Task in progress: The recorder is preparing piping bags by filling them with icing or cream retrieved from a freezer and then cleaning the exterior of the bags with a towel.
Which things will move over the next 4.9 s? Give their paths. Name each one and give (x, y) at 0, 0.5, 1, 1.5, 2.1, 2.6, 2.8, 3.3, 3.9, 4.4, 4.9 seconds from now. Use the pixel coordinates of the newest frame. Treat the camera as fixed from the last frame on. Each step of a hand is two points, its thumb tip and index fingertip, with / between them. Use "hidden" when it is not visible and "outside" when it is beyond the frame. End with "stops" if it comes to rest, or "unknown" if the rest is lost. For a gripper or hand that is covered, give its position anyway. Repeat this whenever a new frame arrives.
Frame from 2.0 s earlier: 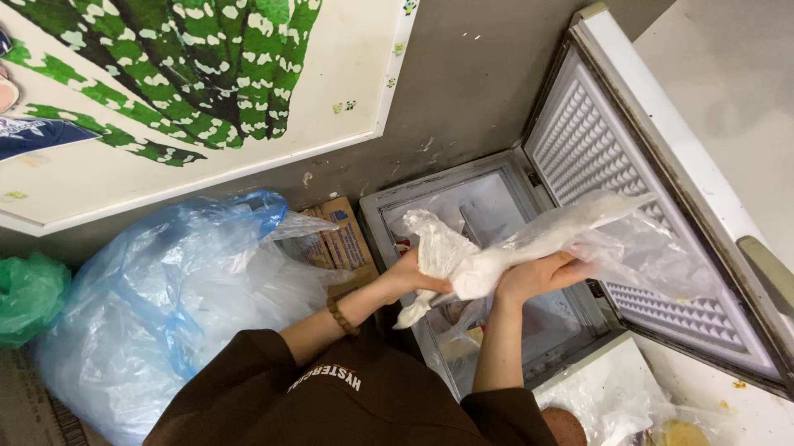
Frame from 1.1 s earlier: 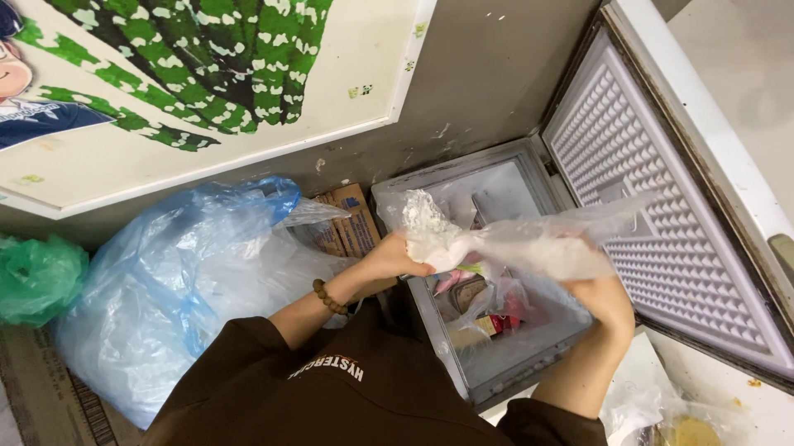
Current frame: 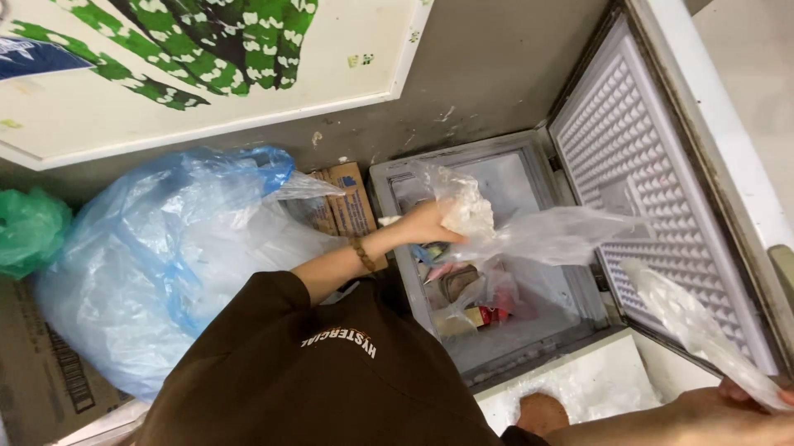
piping bag filled with white cream: (462, 208) (475, 247) (469, 254) (456, 281) (474, 273) (456, 240) (445, 241) (367, 174) (361, 162) (349, 154) (346, 125)
thin, nearly empty white piping bag: (695, 328) (596, 294) (540, 231) (496, 251) (535, 197) (503, 155) (507, 149) (495, 224) hidden hidden hidden
red and gold carton: hidden (414, 225) (414, 225) (414, 225) (414, 225) (414, 225) (414, 225) (414, 225) (414, 225) (395, 90) (414, 87)
left hand: (462, 244)/(465, 204) (471, 280)/(494, 222) (466, 301)/(497, 234) (472, 288)/(488, 264) (505, 245)/(504, 251) (476, 197)/(470, 206) (461, 213)/(456, 216) (343, 150)/(360, 145) (332, 155)/(350, 145) (329, 154)/(341, 148) (330, 141)/(337, 126)
right hand: outside/(757, 400) (744, 341)/(691, 333) (540, 224)/(528, 232) (483, 251)/(485, 248) (568, 160)/(555, 190) (528, 132)/(524, 147) (551, 123)/(544, 131) (506, 194)/(502, 205) (450, 217)/(452, 216) (392, 170)/(395, 152) (424, 135)/(436, 130)

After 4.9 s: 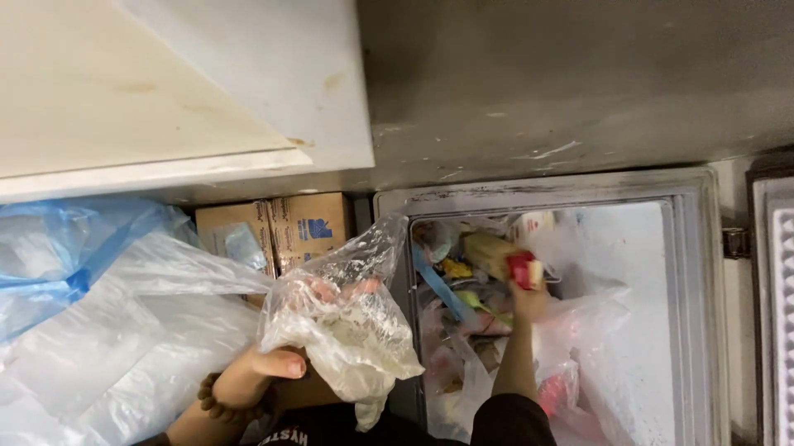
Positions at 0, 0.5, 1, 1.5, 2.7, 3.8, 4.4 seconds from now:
piping bag filled with white cream: (347, 328) (365, 321) (343, 338) (424, 355) (473, 361) (468, 291) (485, 319)
red and gold carton: (502, 260) (568, 395) stops
blue icing piping bag: (439, 287) (439, 287) (493, 247) (515, 281) (515, 281) (515, 281) hidden
left hand: (299, 368)/(333, 324) (313, 351)/(335, 307) (282, 362)/(323, 294) (404, 388)/(423, 325) (454, 372)/(472, 324) (455, 264)/(477, 251) (467, 287)/(487, 284)
right hand: (510, 280)/(532, 275) (452, 270)/(477, 250) (498, 236)/(498, 226) (450, 432)/(471, 399) outside outside (457, 415)/(477, 403)

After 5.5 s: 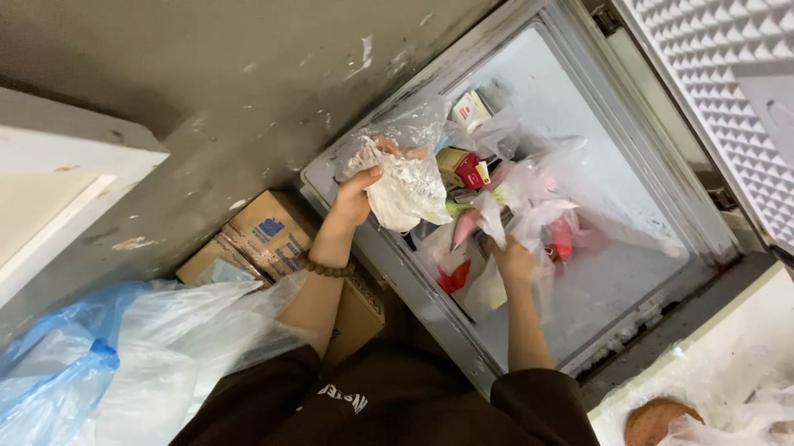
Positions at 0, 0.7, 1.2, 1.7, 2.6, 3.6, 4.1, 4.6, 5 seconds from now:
piping bag filled with white cream: (403, 183) (405, 183) (406, 182) (407, 186) (398, 196) (398, 211) (398, 208) (500, 300) (569, 392)
thin, nearly empty white piping bag: hidden hidden hidden hidden hidden (512, 165) (528, 238) outside outside
small white icing piping bag: (493, 217) (483, 167) (520, 132) hidden hidden hidden hidden hidden hidden
left hand: (373, 170)/(393, 164) (372, 174)/(390, 160) (374, 171)/(394, 168) (375, 167)/(399, 156) (361, 190)/(384, 182) (365, 201)/(386, 187) (386, 208)/(385, 181) (480, 297)/(491, 267) (549, 399)/(569, 364)
right hand: (490, 244)/(508, 238) (487, 193)/(497, 179) (509, 149)/(521, 138) (427, 212)/(431, 196) (444, 172)/(456, 168) (497, 179)/(511, 176) (521, 224)/(509, 218) outside outside

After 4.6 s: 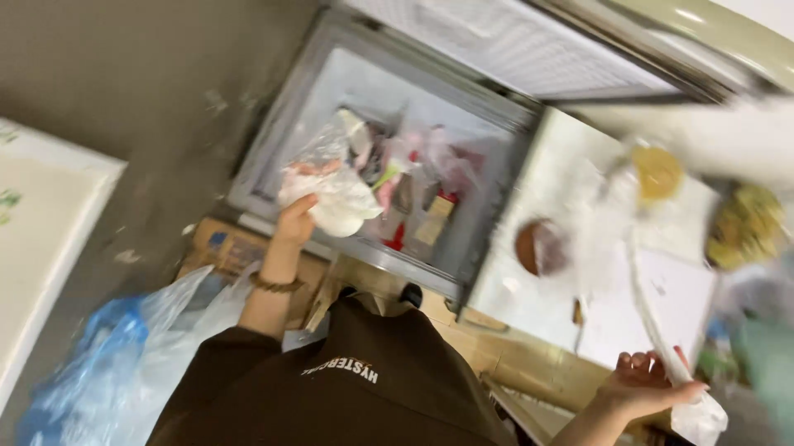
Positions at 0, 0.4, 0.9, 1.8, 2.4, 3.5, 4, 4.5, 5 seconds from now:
piping bag filled with white cream: (333, 192) (402, 220) (449, 255) (629, 301) (574, 377) outside outside outside outside
thin, nearly empty white piping bag: (670, 359) outside (724, 333) (765, 358) stops
left hand: (312, 199)/(308, 169) (387, 234)/(387, 199) (440, 271)/(434, 242) (637, 319)/(646, 258) (632, 397)/(624, 397) outside outside/(689, 429) outside outside
right hand: (693, 379)/(670, 348) outside (689, 327)/(686, 338) (613, 362)/(589, 308) (569, 390)/(572, 357) outside outside outside outside

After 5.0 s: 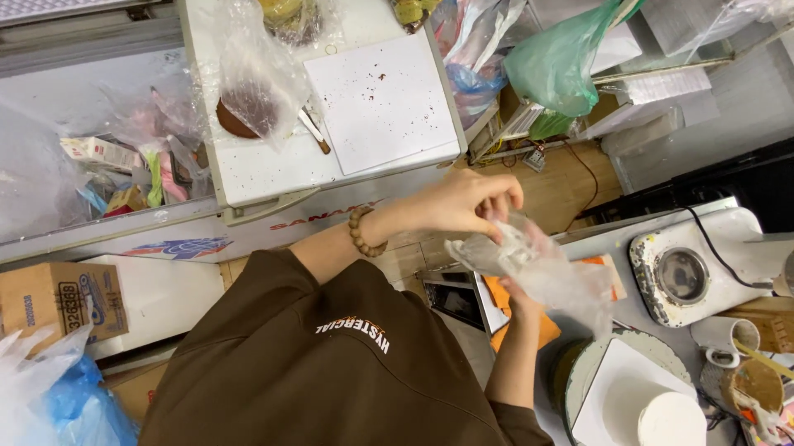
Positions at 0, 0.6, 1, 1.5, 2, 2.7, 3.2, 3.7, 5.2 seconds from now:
piping bag filled with white cream: (515, 258) (491, 272) (458, 239) (476, 229) (584, 312) (537, 368) (508, 378) (478, 367) outside
left hand: (501, 244)/(514, 208) (512, 288)/(543, 250) (510, 283)/(502, 281) (543, 332)/(555, 326) (511, 268)/(522, 253) (505, 330)/(513, 323) (454, 373)/(497, 375) (433, 374)/(497, 371) outside
right hand: (504, 263)/(540, 226) (515, 246)/(502, 236) (467, 228)/(478, 221) (507, 225)/(490, 212) (691, 367)/(625, 347) (575, 441)/(561, 394) (508, 413)/(557, 406) (510, 428)/(548, 396) outside

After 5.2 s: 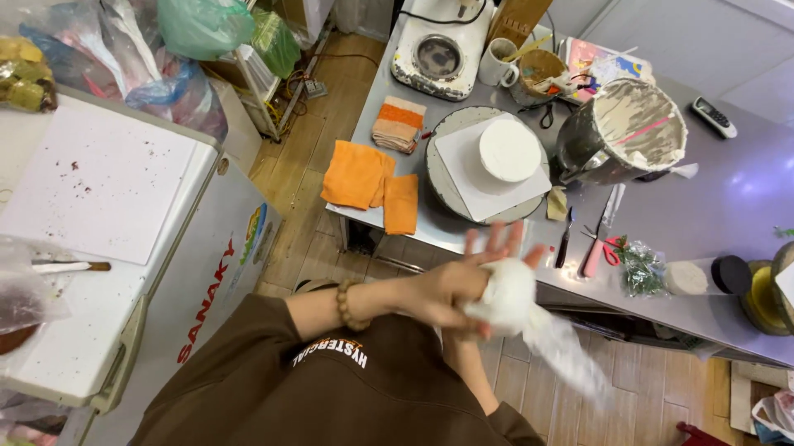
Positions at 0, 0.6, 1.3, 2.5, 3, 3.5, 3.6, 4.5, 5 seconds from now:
piping bag filled with white cream: (509, 297) (503, 280) (524, 299) (500, 270) (488, 261) (472, 251) (461, 255) (170, 358) outside
left hand: (484, 341)/(496, 315) (490, 322)/(500, 289) (475, 346)/(491, 322) (491, 322)/(493, 291) (488, 320)/(497, 267) (466, 305)/(465, 256) (445, 308)/(439, 274) (214, 369)/(161, 353) outside
right hand: (535, 293)/(540, 242) (539, 296)/(544, 243) (610, 297)/(611, 234) (533, 254)/(533, 205) (520, 245)/(502, 206) (513, 240)/(496, 205) (507, 227)/(477, 196) (125, 338)/(169, 350) outside

